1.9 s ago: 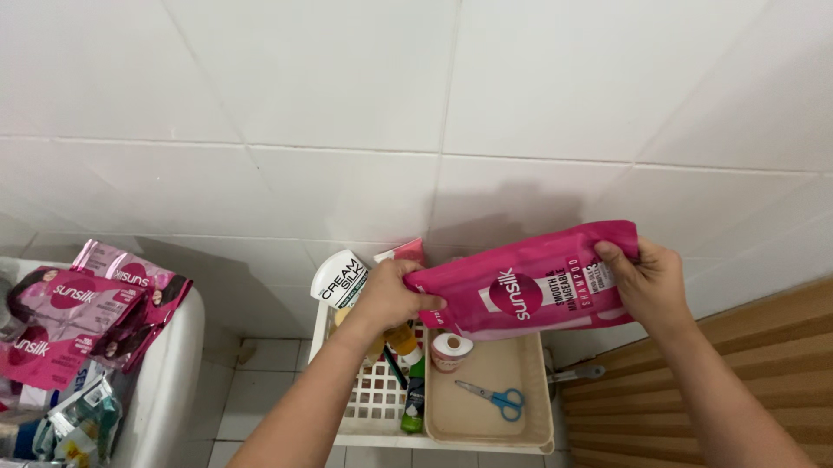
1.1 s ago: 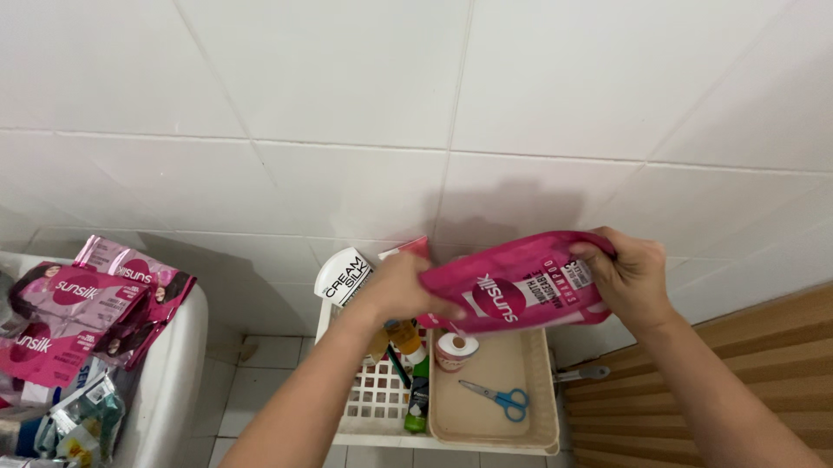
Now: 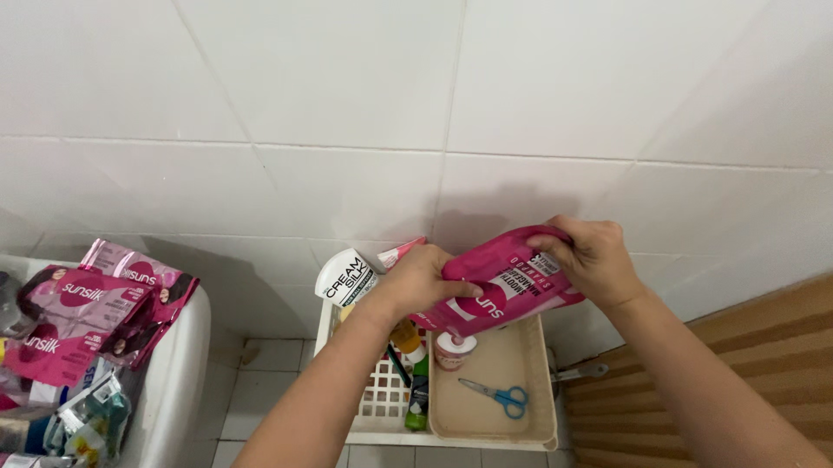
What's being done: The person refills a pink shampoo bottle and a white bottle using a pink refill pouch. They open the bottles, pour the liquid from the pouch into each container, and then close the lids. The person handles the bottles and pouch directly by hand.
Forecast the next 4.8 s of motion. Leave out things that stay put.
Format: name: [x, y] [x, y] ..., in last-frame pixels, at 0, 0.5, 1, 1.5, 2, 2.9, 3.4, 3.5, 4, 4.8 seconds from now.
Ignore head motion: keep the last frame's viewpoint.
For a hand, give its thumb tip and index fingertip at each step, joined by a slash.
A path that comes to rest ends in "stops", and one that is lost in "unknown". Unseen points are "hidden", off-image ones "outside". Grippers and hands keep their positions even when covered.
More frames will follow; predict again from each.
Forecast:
pink Sunsilk refill pouch: [500, 283] [504, 284] [511, 277] [514, 272] [517, 261] [513, 257] stops
left hand: [478, 295]/[473, 284] [476, 295]/[470, 291] [471, 289]/[470, 287] [474, 286]/[469, 283] stops
right hand: [531, 240]/[537, 238] [526, 243]/[543, 236] [593, 221]/[602, 202] [508, 293]/[497, 276] [502, 288]/[498, 273] [482, 300]/[485, 277] [476, 309]/[482, 287] [476, 311]/[480, 289] [474, 315]/[478, 293] [474, 315]/[483, 281]

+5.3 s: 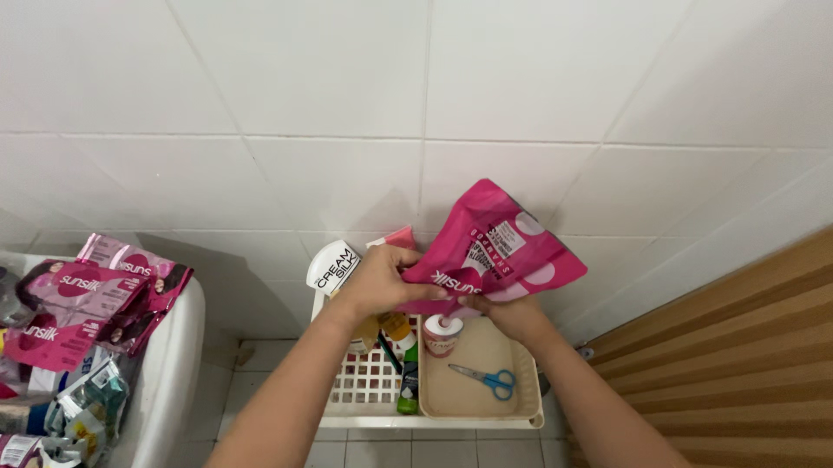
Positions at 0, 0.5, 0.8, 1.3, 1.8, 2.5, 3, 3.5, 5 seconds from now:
pink Sunsilk refill pouch: [492, 254] [500, 250] [499, 250] [502, 248] [502, 250] [507, 254] [504, 254] [502, 256] [515, 261]

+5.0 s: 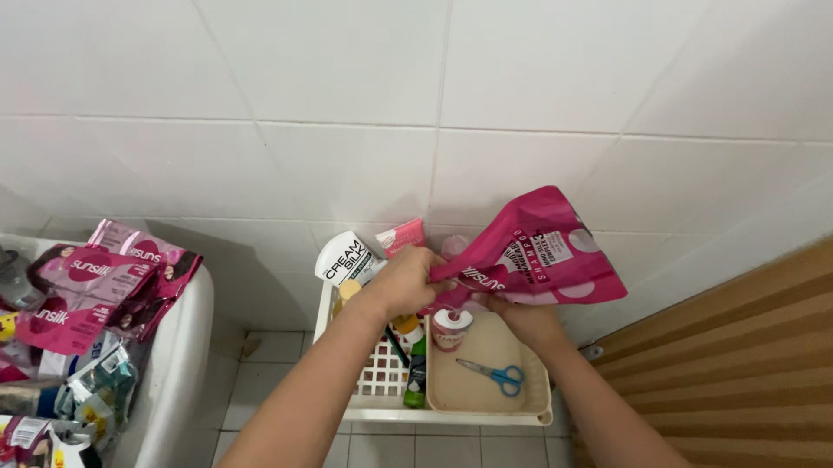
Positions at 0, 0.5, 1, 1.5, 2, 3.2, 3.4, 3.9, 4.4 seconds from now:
left hand: [450, 287]/[453, 275] [450, 291]/[462, 277] [453, 287]/[462, 275] [452, 291]/[451, 284] [450, 287]/[449, 281] [459, 283]/[458, 277] [459, 279]/[456, 279] [464, 285]/[460, 272] [485, 262]/[482, 253]
right hand: [476, 296]/[478, 282] [475, 297]/[473, 282] [473, 309]/[471, 295] [554, 272]/[541, 258] [554, 276]/[555, 265] [534, 276]/[535, 261] [528, 280]/[530, 267] [530, 276]/[536, 260] [527, 265]/[533, 249]

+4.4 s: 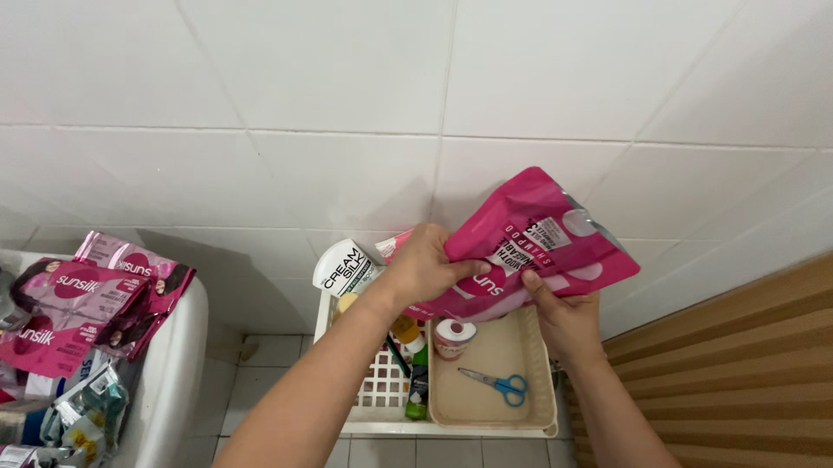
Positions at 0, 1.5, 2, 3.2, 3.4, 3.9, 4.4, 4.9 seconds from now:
pink Sunsilk refill pouch: [525, 254] [534, 263] [531, 263] [536, 277] [537, 279] [533, 272] [535, 270] [536, 280]
left hand: [486, 271]/[483, 261] [498, 265]/[497, 267] [497, 267]/[497, 264] [435, 294]/[441, 283] [448, 302]/[443, 284] [456, 301]/[450, 288] [465, 317]/[462, 295] [460, 306]/[458, 287]
right hand: [530, 272]/[537, 255] [484, 317]/[490, 293] [479, 319]/[488, 292] [482, 317]/[491, 300] [481, 316]/[490, 301] [476, 314]/[483, 302] [475, 317]/[481, 298] [484, 317]/[488, 302]

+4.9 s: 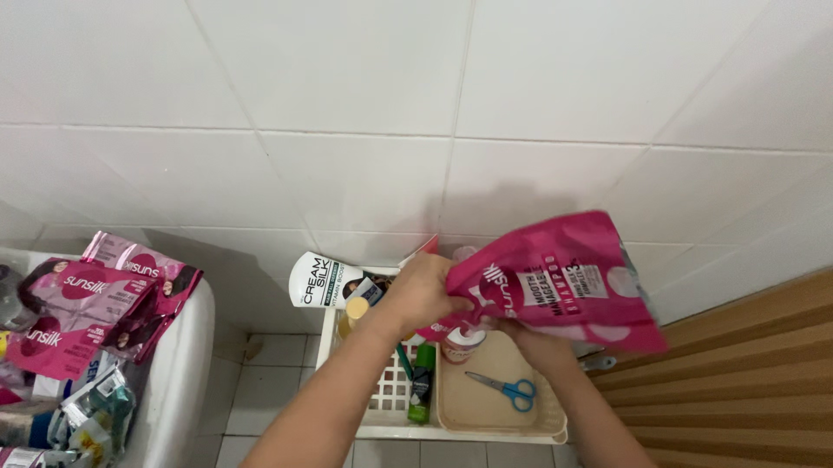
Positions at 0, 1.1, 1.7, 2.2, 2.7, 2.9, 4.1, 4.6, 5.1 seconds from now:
pink Sunsilk refill pouch: [547, 283] [545, 266] [529, 276] [554, 295] [544, 286] [545, 283] [542, 286] [543, 290] [547, 293]
left hand: [470, 309]/[468, 290] [471, 288]/[468, 283] [471, 289]/[462, 291] [451, 276]/[455, 247] [430, 267]/[441, 259] [438, 269]/[451, 262] [462, 301]/[462, 271] [466, 309]/[467, 286] [467, 307]/[467, 280]
right hand: [492, 320]/[497, 304] [483, 303]/[485, 302] [480, 315]/[479, 306] [503, 304]/[502, 299] [498, 306]/[502, 297] [498, 306]/[502, 296] [488, 314]/[486, 306] [474, 318]/[478, 307] [477, 319]/[477, 303]

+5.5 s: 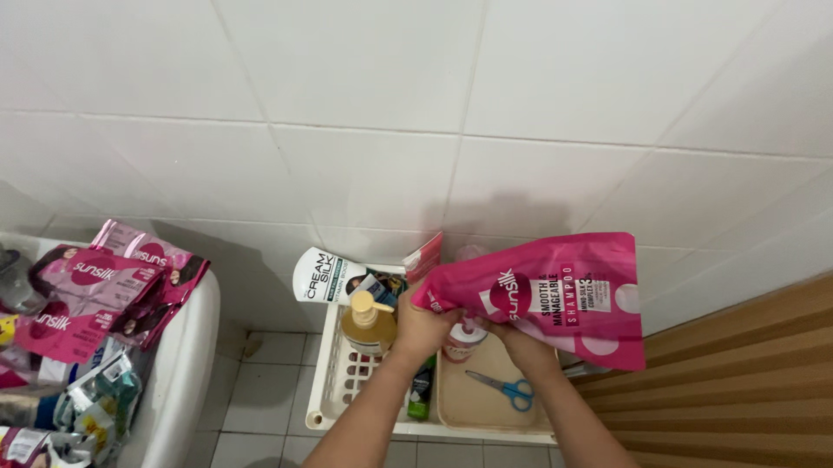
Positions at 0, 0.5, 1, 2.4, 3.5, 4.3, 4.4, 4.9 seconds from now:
pink Sunsilk refill pouch: [536, 295] [538, 290] [548, 252] outside stops
white Cream Silk tube: [332, 277] [332, 277] [332, 277] [332, 277] [332, 277] [334, 276] [331, 274] [350, 253]
yellow pump bottle: [368, 324] [368, 324] [368, 324] [368, 324] [368, 324] [368, 324] [368, 324] [358, 340]
left hand: [463, 308]/[459, 277] [462, 307]/[451, 272] [466, 265]/[454, 243] [421, 283]/[395, 238] [401, 378]/[403, 358] [319, 284]/[279, 272] [329, 275]/[292, 265] [359, 258]/[346, 231]
right hand: [479, 322]/[482, 307] [480, 319]/[484, 305] [506, 296]/[504, 284] [473, 269]/[472, 247] [507, 349]/[513, 316] [417, 334]/[407, 274] [370, 339]/[361, 276] [348, 368]/[357, 327]

